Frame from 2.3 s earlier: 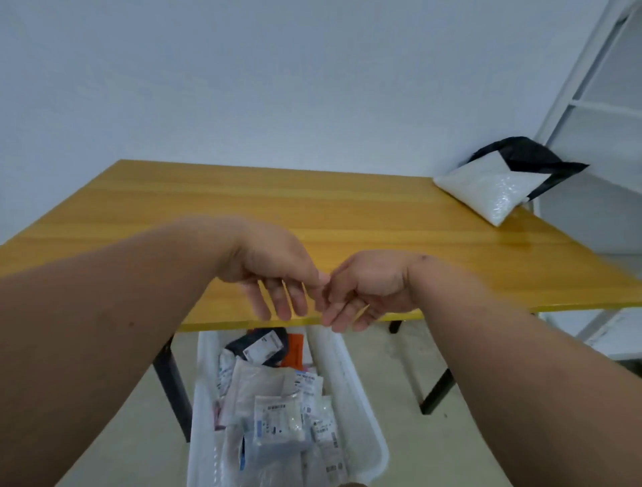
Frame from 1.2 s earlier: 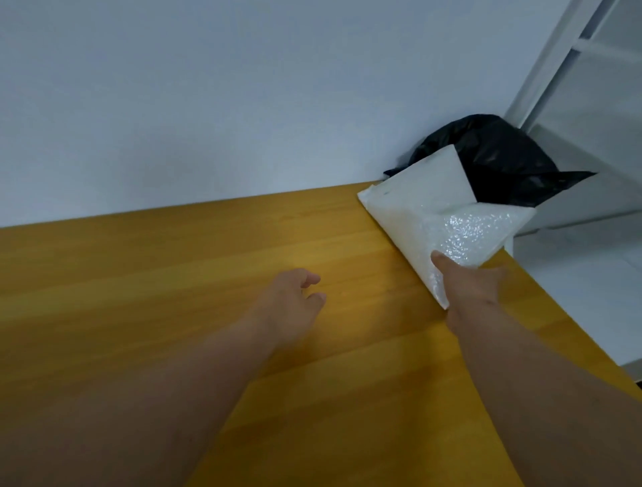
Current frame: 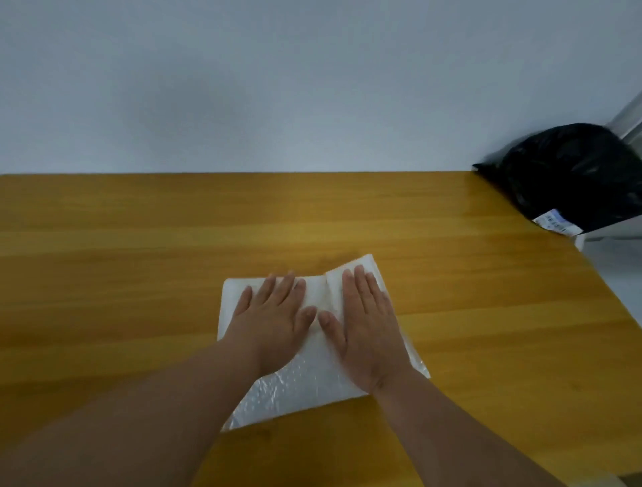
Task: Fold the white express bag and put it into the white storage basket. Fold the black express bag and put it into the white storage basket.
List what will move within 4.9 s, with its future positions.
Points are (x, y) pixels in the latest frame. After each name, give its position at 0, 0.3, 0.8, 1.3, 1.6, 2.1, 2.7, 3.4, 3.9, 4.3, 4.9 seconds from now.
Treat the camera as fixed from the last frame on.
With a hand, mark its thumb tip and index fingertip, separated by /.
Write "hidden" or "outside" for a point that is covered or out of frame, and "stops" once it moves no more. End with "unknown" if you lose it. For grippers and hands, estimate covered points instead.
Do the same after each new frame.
white padded express bag: (317, 346) (309, 359) (309, 363) (306, 358) (309, 361) (301, 350) (288, 334) (256, 385) (273, 442) (274, 428) (282, 441)
left hand: (313, 305)/(301, 274) (311, 318)/(295, 278) (312, 311)/(290, 269) (295, 341)/(284, 297) (294, 352)/(281, 315) (253, 331)/(228, 293) (203, 338)/(160, 332) outside outside outside outside
right hand: (326, 313)/(349, 270) (316, 330)/(318, 295) (315, 333)/(329, 303) (309, 346)/(314, 306) (302, 351)/(314, 316) (351, 343)/(371, 306) (371, 360)/(367, 365) outside outside outside outside

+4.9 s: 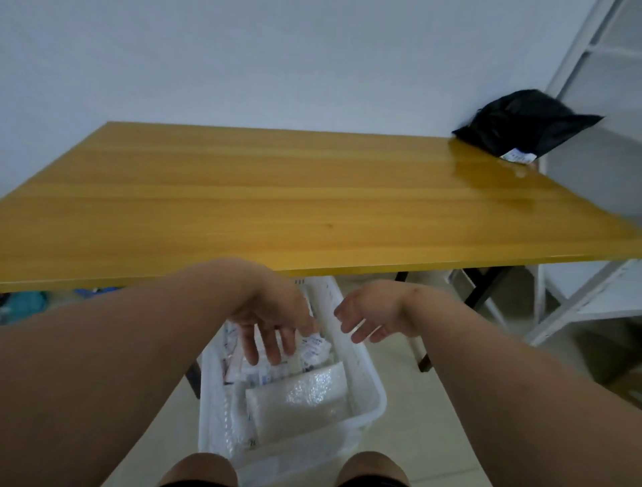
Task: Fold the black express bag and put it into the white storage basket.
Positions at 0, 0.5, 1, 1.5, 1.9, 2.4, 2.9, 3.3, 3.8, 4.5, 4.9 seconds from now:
black express bag with label: (525, 125) (525, 125) (525, 125) (525, 125) (512, 130) (445, 119) (361, 64) (309, 80) (326, 132) (326, 167) (326, 175)
left hand: (319, 328)/(304, 330) (382, 183)/(377, 183) (422, 163)/(414, 162) (454, 151)/(443, 143) (460, 158)/(445, 149) (397, 142)/(389, 137) (329, 71)/(315, 84) (263, 21)/(229, 52) (302, 95)/(280, 100) (335, 184)/(312, 165) (335, 192)/(312, 170)
right hand: (345, 320)/(335, 318) (401, 183)/(392, 187) (449, 168)/(442, 168) (487, 148)/(482, 138) (482, 156)/(481, 154) (425, 145)/(424, 149) (359, 88)/(364, 59) (368, 54)/(369, 69) (356, 91)/(370, 97) (336, 172)/(345, 168) (333, 183)/(342, 182)

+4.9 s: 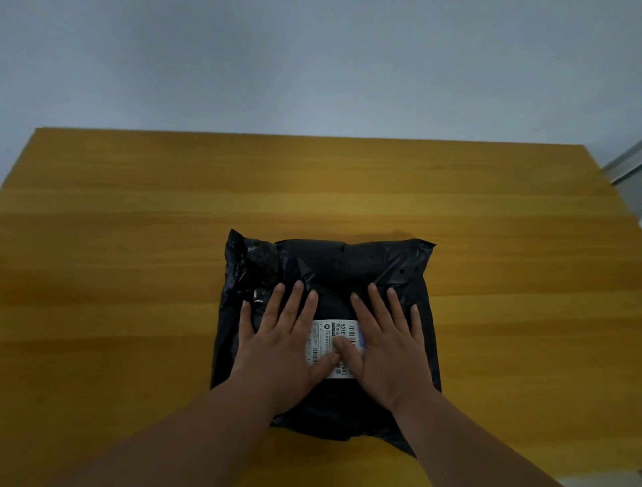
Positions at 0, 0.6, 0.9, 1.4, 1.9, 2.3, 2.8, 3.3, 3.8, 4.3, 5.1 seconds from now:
black express bag with label: (326, 336) (326, 334) (327, 328) (323, 330) (325, 341) (325, 346) (325, 341) (331, 356) (329, 368) (324, 381) outside
left hand: (338, 348)/(311, 287) (325, 288)/(310, 245) (326, 287)/(307, 243) (302, 330)/(290, 280) (315, 386)/(293, 318) (310, 340)/(284, 292) (306, 308)/(277, 257) (320, 409)/(292, 337) (317, 414)/(283, 323) (248, 340)/(238, 348) outside
right hand: (337, 334)/(355, 291) (337, 292)/(349, 252) (337, 288)/(347, 251) (311, 331)/(324, 283) (312, 368)/(326, 315) (309, 339)/(333, 301) (317, 304)/(333, 262) (315, 402)/(327, 326) (327, 379)/(348, 315) (403, 361)/(409, 377) outside

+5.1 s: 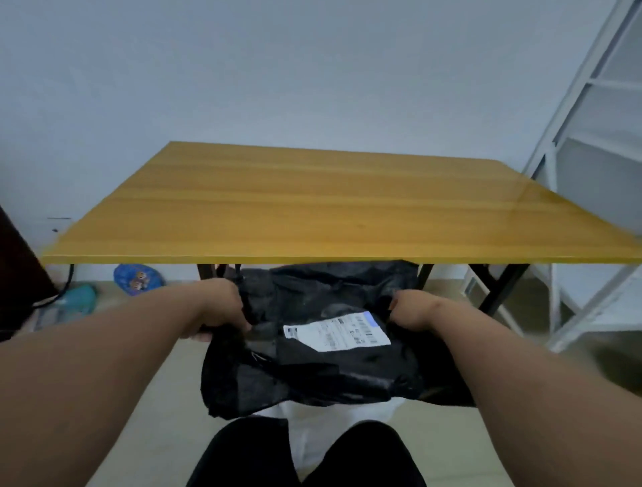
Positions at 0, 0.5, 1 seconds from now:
black express bag with label: (326, 336) (324, 366) (319, 346)
left hand: (247, 327)/(239, 319) (246, 338)/(246, 326) (276, 341)/(268, 333)
right hand: (393, 311)/(394, 324) (381, 341)/(390, 327) (361, 331)/(369, 315)

